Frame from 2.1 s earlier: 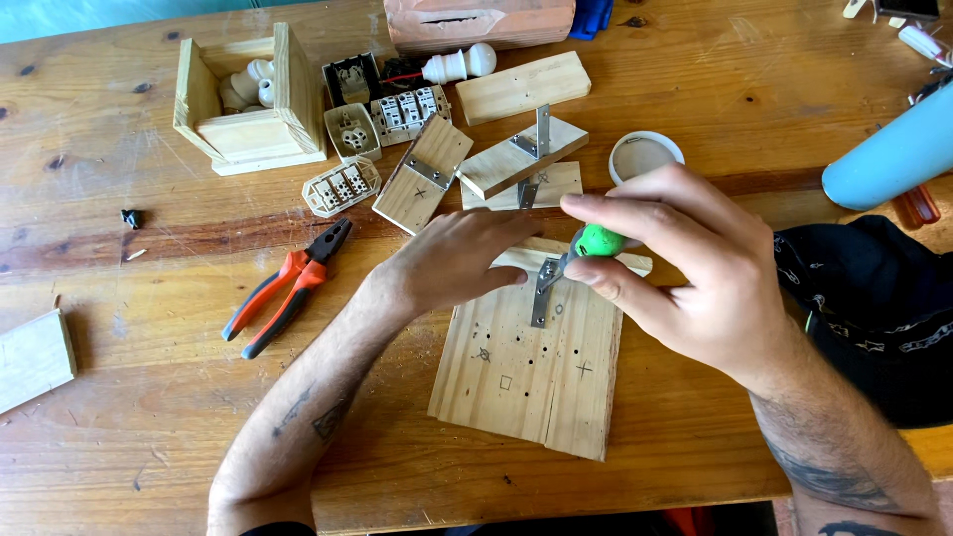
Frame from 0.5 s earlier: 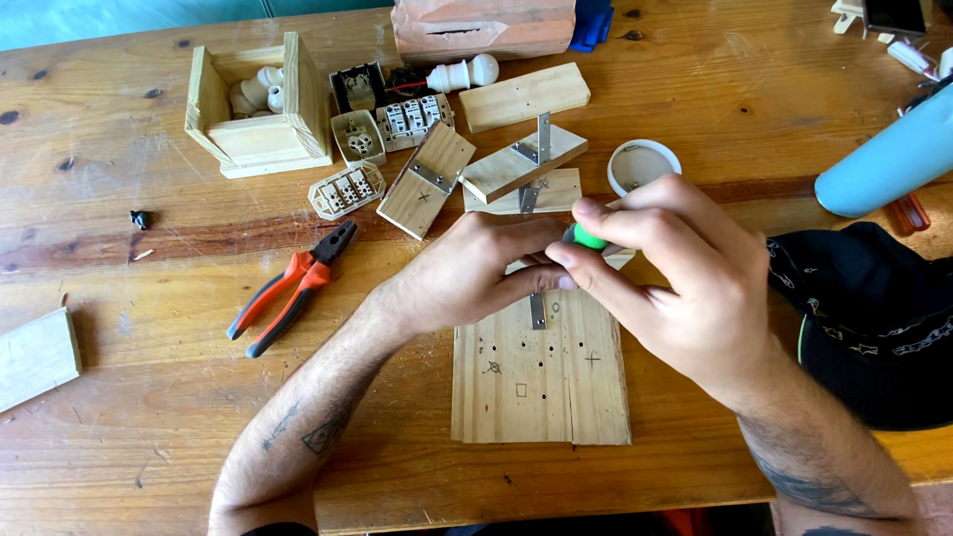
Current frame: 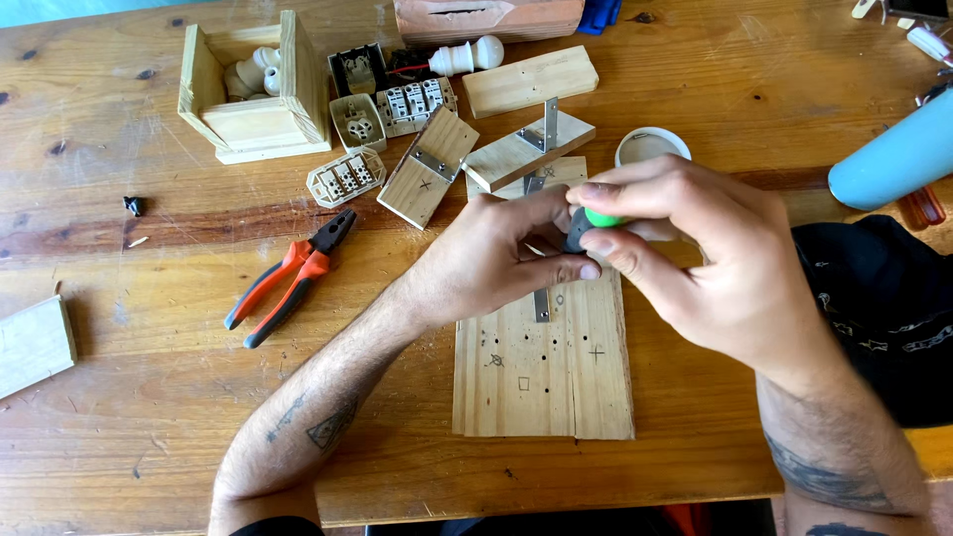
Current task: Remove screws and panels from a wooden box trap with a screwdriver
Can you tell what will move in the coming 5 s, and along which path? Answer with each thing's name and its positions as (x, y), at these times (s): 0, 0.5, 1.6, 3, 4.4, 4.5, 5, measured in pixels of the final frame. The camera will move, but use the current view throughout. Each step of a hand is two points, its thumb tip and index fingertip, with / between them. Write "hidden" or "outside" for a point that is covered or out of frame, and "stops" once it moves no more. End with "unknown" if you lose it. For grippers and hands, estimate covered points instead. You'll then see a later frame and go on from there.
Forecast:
left hand: (591, 273)/(587, 233) (591, 271)/(572, 246) (572, 262)/(572, 238) (576, 259)/(576, 232) (569, 265)/(567, 245) (572, 266)/(570, 244) (583, 287)/(569, 254)
right hand: (586, 238)/(591, 199) (574, 214)/(588, 189) (580, 213)/(571, 176) (585, 213)/(570, 180) (588, 228)/(587, 206) (580, 233)/(590, 207) (714, 17)/outside

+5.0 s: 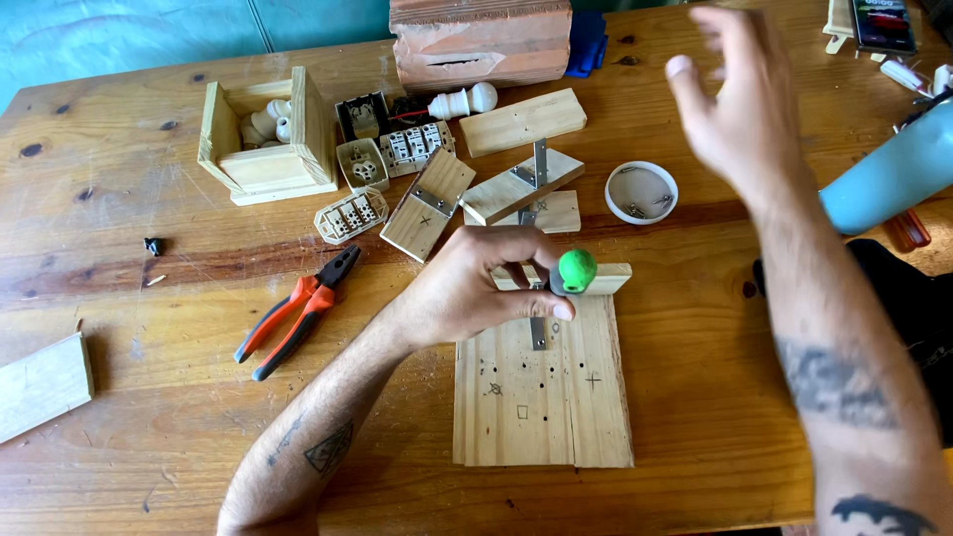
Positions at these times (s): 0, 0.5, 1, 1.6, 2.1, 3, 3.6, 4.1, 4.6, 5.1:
green and black screwdriver: (567, 275) (577, 300) (572, 297) (566, 283) (554, 237) (563, 264) (553, 265) (577, 252) stops
wooden base panel with bracketed side piece: (542, 369) (546, 362) (550, 351) (546, 357) (543, 369) (547, 372) (546, 373) stops
left hand: (568, 317)/(555, 286) (576, 335)/(575, 299) (575, 329)/(576, 298) (571, 322)/(565, 293) (566, 288)/(542, 269) (557, 283)/(557, 277) (568, 311)/(555, 287) (559, 280)/(569, 266) (555, 276)/(574, 277) (553, 274)/(570, 267)
right hand: (681, 67)/(696, 27) (779, 93)/(828, 61) (794, 88)/(828, 75) (713, 5)/outside (539, 255)/(556, 213) (565, 256)/(567, 224) (560, 275)/(558, 250) (547, 242)/(586, 219) (529, 238)/(601, 228) (535, 227)/(588, 217)

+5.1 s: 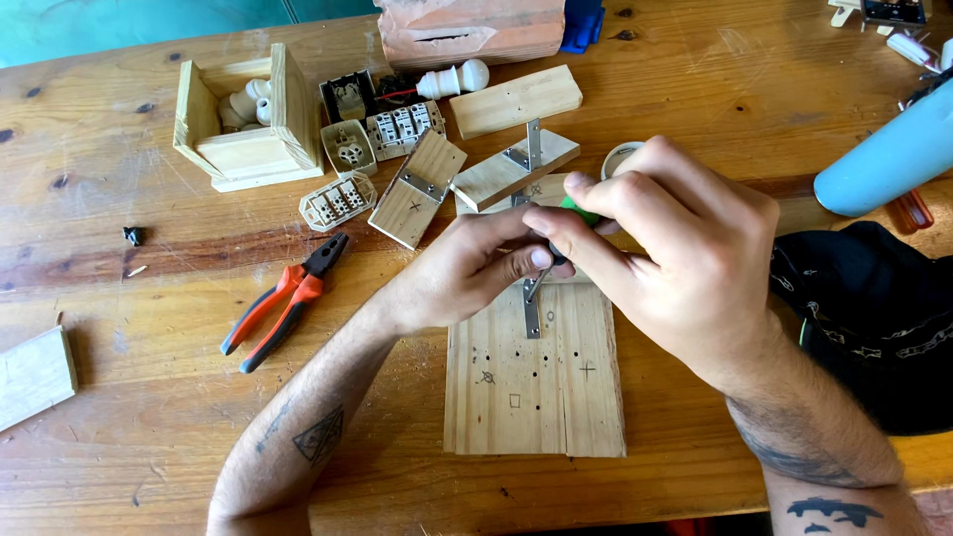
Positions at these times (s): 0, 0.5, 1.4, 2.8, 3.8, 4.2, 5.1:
green and black screwdriver: (567, 231) (549, 232) (550, 246) (534, 234) (525, 236) (550, 219) (536, 214)
left hand: (548, 257)/(566, 250) (543, 263)/(559, 263) (545, 265)/(554, 259) (550, 282)/(537, 257) (543, 274)/(538, 255) (540, 244)/(550, 241) (533, 243)/(536, 243)
right hand: (528, 208)/(585, 197) (544, 229)/(540, 192) (555, 231)/(553, 208) (533, 246)/(523, 209) (529, 232)/(499, 200) (532, 198)/(553, 166) (536, 196)/(543, 164)

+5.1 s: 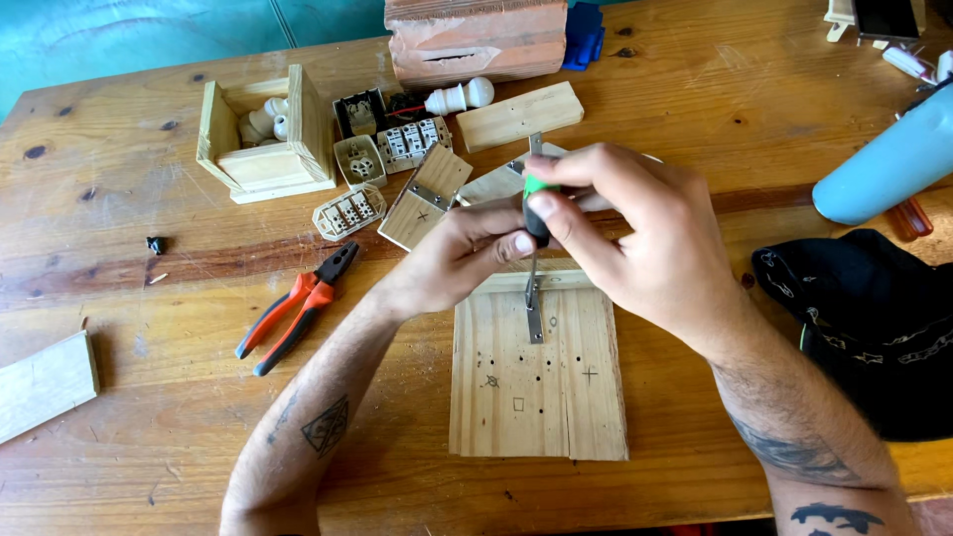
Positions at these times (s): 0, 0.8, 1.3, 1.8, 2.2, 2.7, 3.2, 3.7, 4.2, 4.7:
green and black screwdriver: (536, 220) (538, 237) (539, 247) (546, 232) (545, 239) (478, 188) (513, 255) stops
wooden base panel with bracketed side piece: (538, 360) (538, 360) (538, 360) (538, 360) (538, 360) (538, 360) (530, 363) (527, 363) (522, 364) (510, 349)
small metal screw: (530, 307) (530, 307) (530, 307) (530, 307) (530, 307) (527, 301) (525, 296) (526, 302) (647, 191) (651, 177)
left hand: (534, 248)/(538, 249) (538, 270)/(539, 259) (544, 272)/(548, 258) (549, 264)/(538, 253) (559, 277)/(548, 255) (498, 212)/(485, 201) (530, 277)/(527, 253) (530, 277)/(528, 252) (534, 279)/(528, 258) (522, 273)/(527, 244)
right hand: (535, 203)/(541, 173) (528, 230)/(534, 207) (532, 232)/(530, 209) (530, 216)/(540, 189) (553, 236)/(522, 181) (527, 317)/(532, 302) (550, 311)/(532, 299) (550, 318)/(528, 316) (651, 199)/(649, 205) (663, 179)/(660, 165)

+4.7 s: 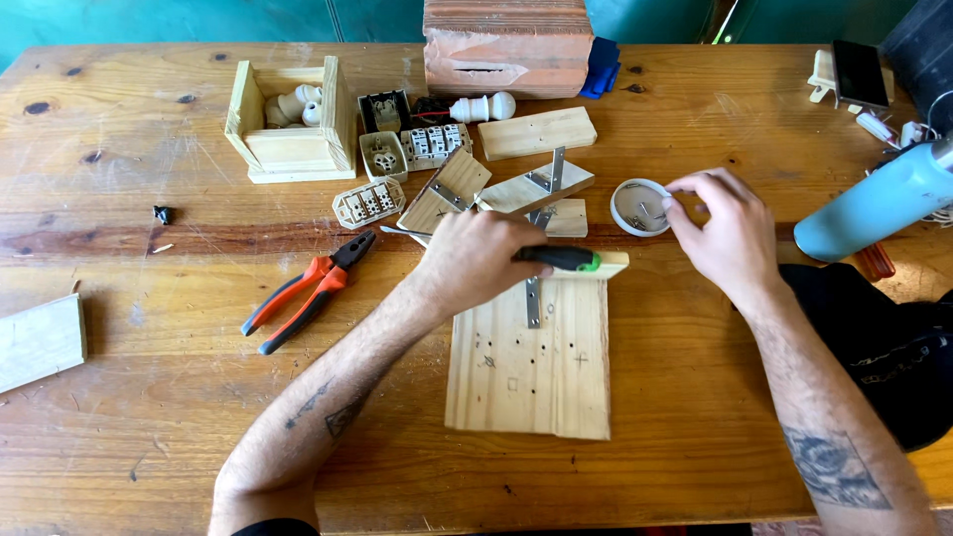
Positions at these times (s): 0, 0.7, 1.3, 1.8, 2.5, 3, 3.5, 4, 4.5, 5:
green and black screwdriver: (533, 255) (540, 256) (602, 269) (589, 278) (587, 283) (580, 304) (577, 289) (578, 299) (585, 294) (571, 295)
wooden base panel with bracketed side piece: (532, 342) (529, 360) (525, 351) (526, 349) (534, 354) (549, 367) (545, 365) stops
left hand: (540, 275)/(547, 249) (561, 278)/(542, 262) (602, 306)/(594, 293) (586, 316)/(578, 310) (583, 327)/(588, 319) (545, 316)/(559, 281) (514, 310)/(501, 308) (515, 308)/(500, 304) stops
right hand: (672, 204)/(670, 190) (645, 263)/(645, 244) (631, 279)/(657, 225) (605, 288)/(620, 246) (584, 287)/(617, 256) (573, 317)/(600, 286) (571, 297)/(604, 268) (564, 308)/(598, 278) (572, 301)/(602, 264) (561, 308)/(579, 271)

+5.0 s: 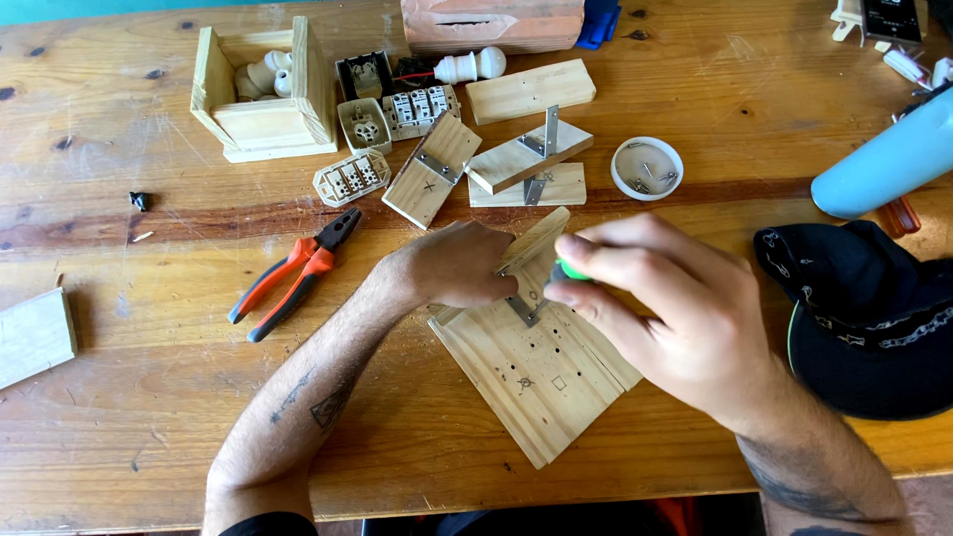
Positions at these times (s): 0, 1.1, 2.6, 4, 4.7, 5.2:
green and black screwdriver: (563, 275) (572, 272) (557, 291) (566, 285) (563, 297) (574, 266)
left hand: (512, 283)/(500, 276) (512, 283)/(496, 274) (511, 275)/(512, 256) (513, 273)/(511, 252) (514, 278)/(515, 249) (565, 303)/(586, 267)
right hand: (552, 289)/(571, 248) (575, 266)/(587, 247) (573, 296)/(577, 280) (577, 287)/(555, 245) (577, 291)/(562, 255) (584, 259)/(582, 230)

